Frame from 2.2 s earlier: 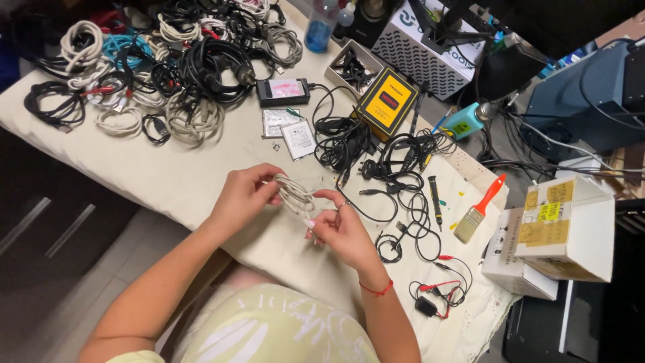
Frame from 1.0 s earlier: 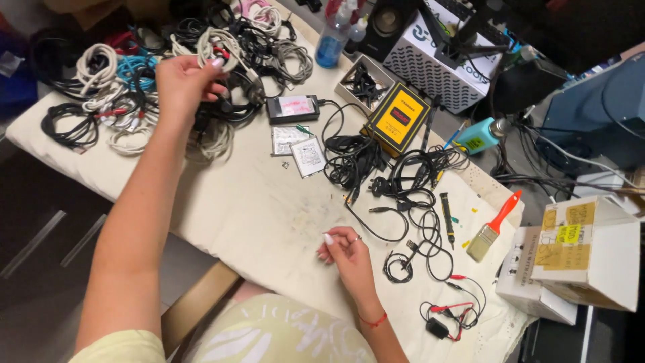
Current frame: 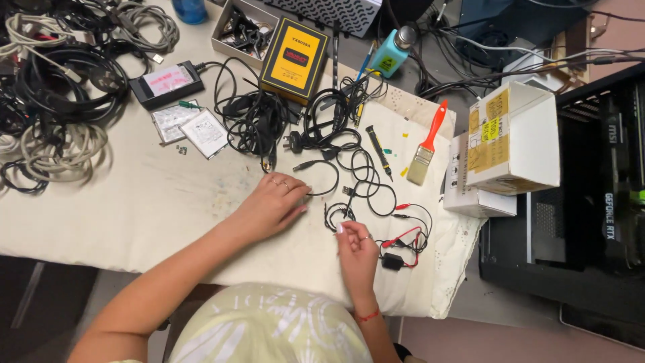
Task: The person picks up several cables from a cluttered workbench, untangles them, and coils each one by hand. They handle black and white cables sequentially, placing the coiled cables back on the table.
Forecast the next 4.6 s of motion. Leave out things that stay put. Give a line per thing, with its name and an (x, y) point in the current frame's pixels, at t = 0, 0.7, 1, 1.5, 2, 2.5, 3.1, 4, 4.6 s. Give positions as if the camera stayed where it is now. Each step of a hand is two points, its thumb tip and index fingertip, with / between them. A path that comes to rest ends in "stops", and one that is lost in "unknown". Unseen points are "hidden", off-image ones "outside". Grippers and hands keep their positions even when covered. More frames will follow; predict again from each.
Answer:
black USB cable: (367, 184) (372, 196) (404, 194) (334, 198) (302, 251) (368, 192) (276, 267) (295, 241) (282, 205)
left hand: (301, 204)/(305, 192) (364, 218)/(377, 197) (349, 205)/(348, 214) (258, 189)/(253, 203) (303, 213)/(301, 215) (251, 222)/(258, 236) (269, 221)/(305, 194) (295, 266)/(297, 265) (293, 248)/(285, 248)
right hand: (342, 229)/(342, 225) (396, 207)/(389, 202) (516, 226)/(508, 216) outside (366, 233)/(375, 196) (491, 195)/(472, 194) (293, 314)/(314, 312) (319, 277)/(316, 279) (286, 274)/(300, 281)

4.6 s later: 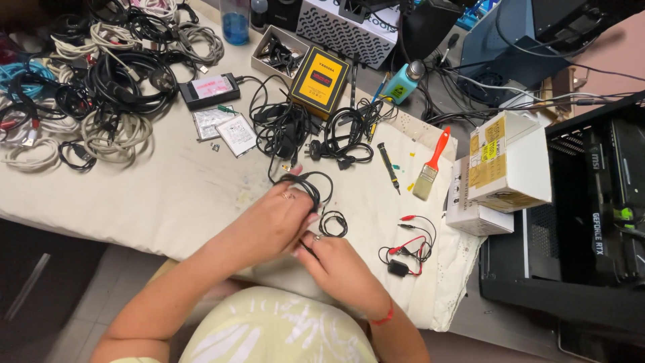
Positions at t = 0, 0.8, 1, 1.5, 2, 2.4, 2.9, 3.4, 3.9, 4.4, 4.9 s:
black USB cable: (300, 192) (278, 185) (305, 196) (313, 219) (307, 216) (313, 209) (316, 202) (314, 196) (302, 192) (320, 206) (320, 186)
left hand: (316, 215)/(307, 218) (267, 189)/(270, 203) (312, 217)/(302, 221) (302, 216)/(296, 234) (290, 195)/(284, 217) (290, 188)/(286, 212) (300, 187)/(302, 208) (306, 194)/(307, 203) (295, 182)/(296, 194) (307, 203)/(312, 201) (311, 192)/(310, 187)
right hand: (301, 250)/(313, 260) (293, 241)/(287, 234) (296, 256)/(295, 250) (362, 200)/(366, 193) (343, 181)/(339, 176) (325, 192)/(326, 190) (327, 193)/(316, 199) (310, 212)/(310, 200) (342, 232)/(332, 237) (367, 203)/(366, 198) (330, 205)/(319, 180)

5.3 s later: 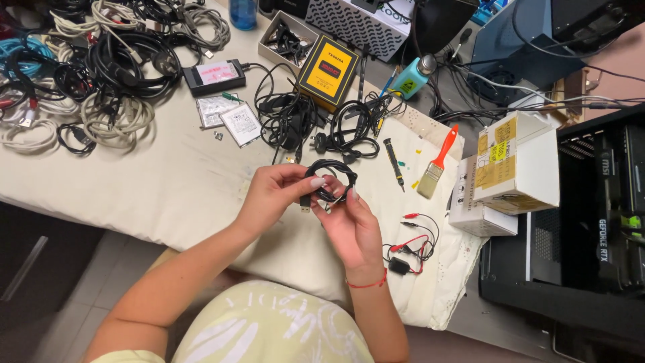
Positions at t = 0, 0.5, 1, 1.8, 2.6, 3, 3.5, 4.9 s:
black USB cable: (330, 182) (329, 189) (278, 170) (89, 68) (72, 53) stops
thicker black USB cable: (277, 156) (277, 156) (277, 156) (277, 156) (300, 180) (382, 205) (566, 347) (349, 216)
left hand: (321, 182)/(321, 178) (316, 187)/(317, 176) (265, 169)/(266, 161) (81, 74)/(76, 82) (277, 180)/(284, 161) (291, 137)/(280, 144) (327, 150)/(327, 158) (334, 250)/(346, 243)
right hand: (350, 188)/(335, 195) (344, 199)/(338, 224) (288, 193)/(283, 178) (202, 180)/(201, 160) (313, 200)/(311, 200) (572, 328)/(547, 316) (547, 357)/outside (288, 226)/(292, 226)

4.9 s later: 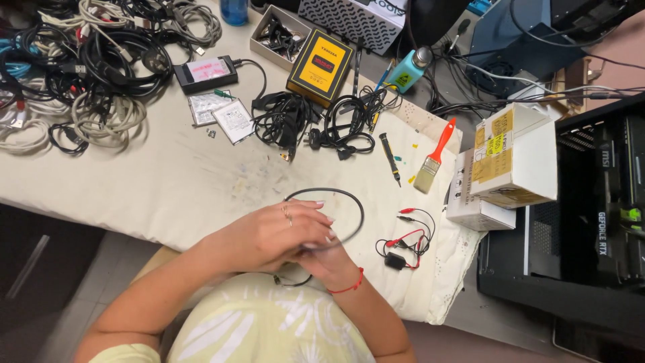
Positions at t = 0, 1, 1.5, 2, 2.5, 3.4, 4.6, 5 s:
thicker black USB cable: (328, 212) (274, 176) (300, 215) (279, 201) (282, 198) (290, 199) (306, 201) (304, 193)
left hand: (312, 247)/(325, 240) (254, 179)/(285, 191) (286, 224)/(295, 249) (253, 189)/(246, 217) (257, 183)/(250, 209) (265, 178)/(263, 203) (287, 192)/(287, 203) (285, 191)/(282, 197)
right hand: (276, 223)/(280, 223) (308, 190)/(313, 188) (351, 189)/(352, 184) (327, 158)/(319, 172) (320, 172)/(308, 177) (303, 197)/(289, 211) (300, 198)/(301, 185) (293, 208)/(294, 180)

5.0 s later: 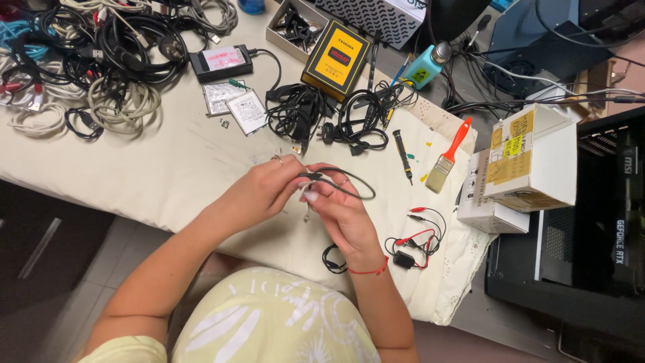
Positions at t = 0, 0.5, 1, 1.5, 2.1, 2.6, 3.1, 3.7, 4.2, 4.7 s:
thicker black USB cable: (322, 182) (274, 149) (305, 161) (325, 179) (318, 173) (306, 163) (274, 144) (315, 189) (309, 191) (306, 192)
left hand: (304, 178)/(299, 184) (257, 123)/(258, 134) (290, 157)/(290, 154) (306, 179)/(311, 178) (296, 162)/(300, 155) (285, 152)/(287, 144) (252, 124)/(256, 123) (307, 177)/(309, 173) (297, 176)/(299, 172) (298, 179)/(300, 176)
right hand: (309, 196)/(311, 168) (378, 278)/(375, 274) (418, 205)/(422, 198) (350, 176)/(339, 169) (340, 202)/(326, 194) (336, 208)/(329, 200) (378, 240)/(368, 245) (306, 205)/(308, 197) (318, 196)/(317, 191) (312, 194)/(314, 186)

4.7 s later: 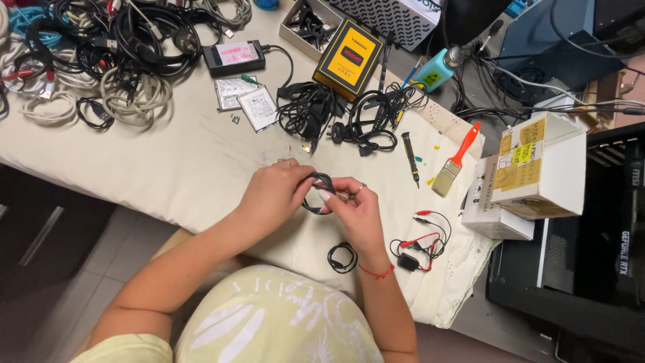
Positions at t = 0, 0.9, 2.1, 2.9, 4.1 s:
thicker black USB cable: (317, 193) (313, 192) (282, 169) (122, 15) (136, 18)
small thin black coiled cable: (343, 257) (343, 257) (343, 257) (330, 245) (196, 32)
left hand: (310, 178)/(312, 176) (321, 171)/(327, 170) (273, 159)/(277, 150) (143, 13)/(124, 2) (192, 42)/(179, 30)
right hand: (323, 194)/(325, 187) (326, 184)/(327, 180) (308, 158)/(308, 152) (317, 261)/(329, 223) (328, 198)/(337, 185)

